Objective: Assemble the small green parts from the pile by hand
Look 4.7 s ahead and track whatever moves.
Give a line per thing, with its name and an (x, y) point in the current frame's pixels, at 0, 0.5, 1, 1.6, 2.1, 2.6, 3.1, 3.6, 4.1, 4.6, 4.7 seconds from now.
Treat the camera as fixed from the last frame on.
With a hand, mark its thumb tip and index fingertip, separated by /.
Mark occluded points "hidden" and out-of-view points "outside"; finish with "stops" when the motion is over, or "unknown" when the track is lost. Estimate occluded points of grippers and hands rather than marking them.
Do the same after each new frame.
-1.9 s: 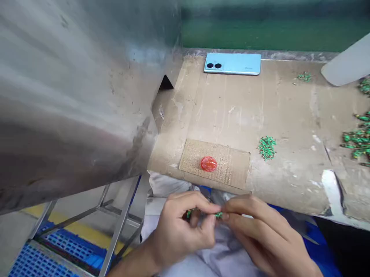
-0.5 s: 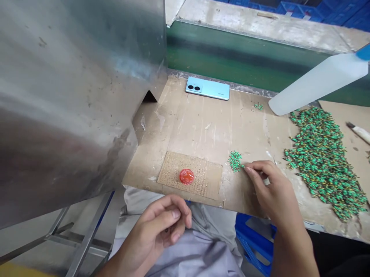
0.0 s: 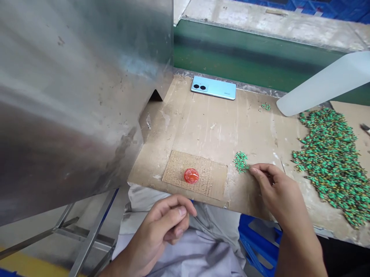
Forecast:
handful of green and gold parts: hidden hidden (179, 222) (177, 224) (175, 226) (169, 200) (166, 200) (168, 204) (165, 216) (161, 230) (161, 232)
tiny green pin part: (247, 167) (248, 168) (213, 204) hidden hidden (200, 177) (207, 177) (212, 190) (212, 191) hidden hidden
left hand: (190, 206)/(192, 217) (190, 209)/(193, 219) (199, 209)/(207, 215) (198, 218)/(203, 228) (198, 222)/(197, 240) (181, 200)/(183, 196) (177, 201)/(181, 194) (177, 204)/(183, 196) (179, 202)/(181, 204) (176, 199)/(183, 207) (176, 199)/(183, 204)
right hand: (250, 166)/(250, 171) (250, 167)/(250, 171) (221, 206)/(218, 207) (208, 218)/(196, 221) (202, 223)/(199, 228) (202, 179)/(202, 184) (210, 181)/(210, 186) (214, 191)/(217, 197) (215, 192)/(217, 198) stops

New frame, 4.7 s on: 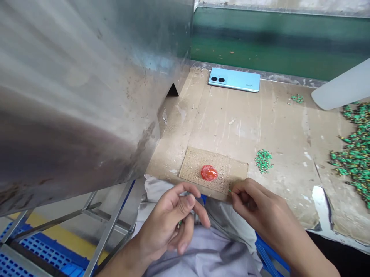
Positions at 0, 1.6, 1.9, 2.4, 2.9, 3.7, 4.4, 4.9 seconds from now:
handful of green and gold parts: (180, 223) (185, 213) (186, 216) (187, 217) (188, 218) (193, 219) (193, 227) (190, 227)
tiny green pin part: hidden (223, 240) (218, 221) hidden hidden hidden hidden hidden
green and gold body part: hidden (208, 214) (213, 222) (215, 225) (217, 231) (213, 235) (209, 237) (215, 236)
left hand: (195, 193)/(201, 199) (210, 214)/(211, 212) (212, 223)/(213, 218) (215, 225)/(218, 221) (220, 234)/(221, 230) (216, 238)/(213, 234) (213, 246)/(207, 238) (221, 248)/(218, 238)
right hand: (234, 193)/(235, 199) (225, 236)/(227, 248) (221, 223)/(223, 228) (217, 222)/(221, 231) (218, 226)/(222, 237) (217, 231)/(218, 241) (214, 246)/(215, 248) (219, 240)/(216, 244)

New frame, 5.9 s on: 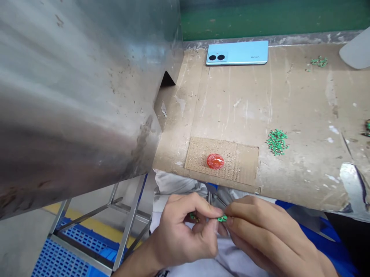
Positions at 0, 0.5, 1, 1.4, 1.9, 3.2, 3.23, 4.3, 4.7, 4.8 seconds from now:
handful of green and gold parts: (193, 217) (194, 216) (206, 214) (208, 201) hidden hidden hidden hidden hidden hidden
green and gold body part: (222, 219) (219, 213) (234, 210) hidden hidden hidden hidden hidden hidden hidden
tiny green pin part: hidden hidden hidden hidden hidden (233, 172) (233, 168) (245, 171) (240, 173) (242, 171)
green and gold body part: hidden hidden hidden hidden hidden (204, 200) (203, 199) (211, 212) (213, 209) (214, 208)
left hand: (214, 219)/(220, 223) (215, 217)/(215, 219) (228, 211)/(228, 206) (217, 206)/(216, 195) (216, 197)/(228, 207) (217, 206)/(226, 203) (214, 205)/(225, 199) (214, 217)/(214, 210) (213, 208)/(223, 208) (214, 211)/(222, 210)
right hand: (240, 236)/(222, 232) (236, 233)/(217, 228) (254, 213)/(245, 215) (328, 151)/(327, 148) (292, 157)/(289, 159) (236, 176)/(236, 183) (236, 170)/(237, 177) (250, 174)/(249, 177) (246, 176)/(247, 180) (247, 173)/(248, 177)

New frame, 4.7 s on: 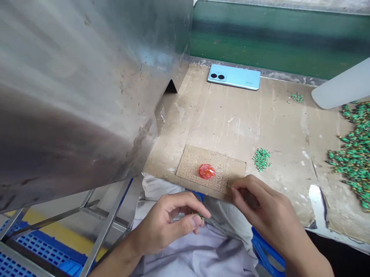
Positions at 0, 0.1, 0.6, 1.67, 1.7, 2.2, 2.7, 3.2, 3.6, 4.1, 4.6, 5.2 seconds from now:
tiny green pin part: (229, 185) (230, 183) (229, 180) (229, 176) (229, 177) (231, 174) hidden hidden hidden hidden hidden hidden
green and gold body part: (202, 219) (203, 219) (201, 217) (200, 217) (200, 217) (202, 220) (205, 215) (209, 220) (210, 225) (208, 225) (210, 230) (211, 226)
left hand: (202, 219)/(212, 219) (203, 222)/(211, 221) (203, 221)/(207, 217) (206, 224)/(203, 217) (206, 224)/(203, 217) (208, 228)/(207, 222) (208, 217)/(205, 210) (211, 223)/(213, 216) (215, 227)/(213, 223) (212, 225)/(210, 227) (206, 232)/(213, 237) (208, 230)/(215, 228)
right hand: (234, 188)/(235, 193) (235, 186)/(235, 190) (232, 181)/(232, 186) (232, 178)/(232, 185) (232, 178)/(233, 185) (235, 176)/(234, 183) (228, 210)/(228, 218) (213, 217)/(214, 225) (212, 219)/(209, 228) (210, 229)/(207, 233) (212, 232)/(208, 236) (223, 234)/(209, 234)

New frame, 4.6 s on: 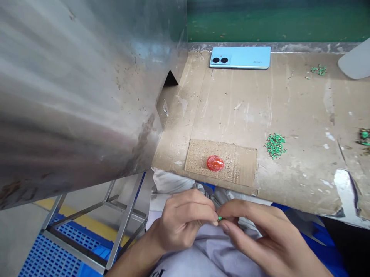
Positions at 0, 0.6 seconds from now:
left hand: (216, 220)/(223, 225) (218, 219)/(225, 216)
right hand: (222, 220)/(218, 224) (234, 222)/(219, 222)

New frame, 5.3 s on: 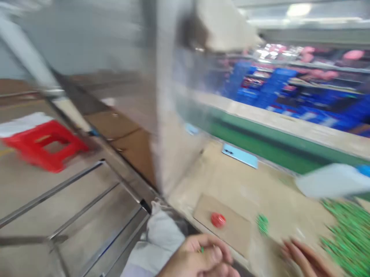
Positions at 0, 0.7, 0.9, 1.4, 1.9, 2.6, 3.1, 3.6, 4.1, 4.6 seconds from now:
handful of green and gold parts: (202, 249) (227, 255) (220, 258) (205, 231) (200, 230) (199, 226) (200, 231) (200, 227) (199, 229) (199, 230)
tiny green pin part: hidden hidden hidden (233, 220) (228, 219) (247, 233) (240, 226) stops
left hand: (221, 248)/(223, 252) (246, 254)/outside (239, 260)/outside (219, 228)/(221, 226) (213, 221)/(215, 222) (215, 226)/(215, 236) (220, 236)/(218, 246) (220, 237)/(216, 241) stops

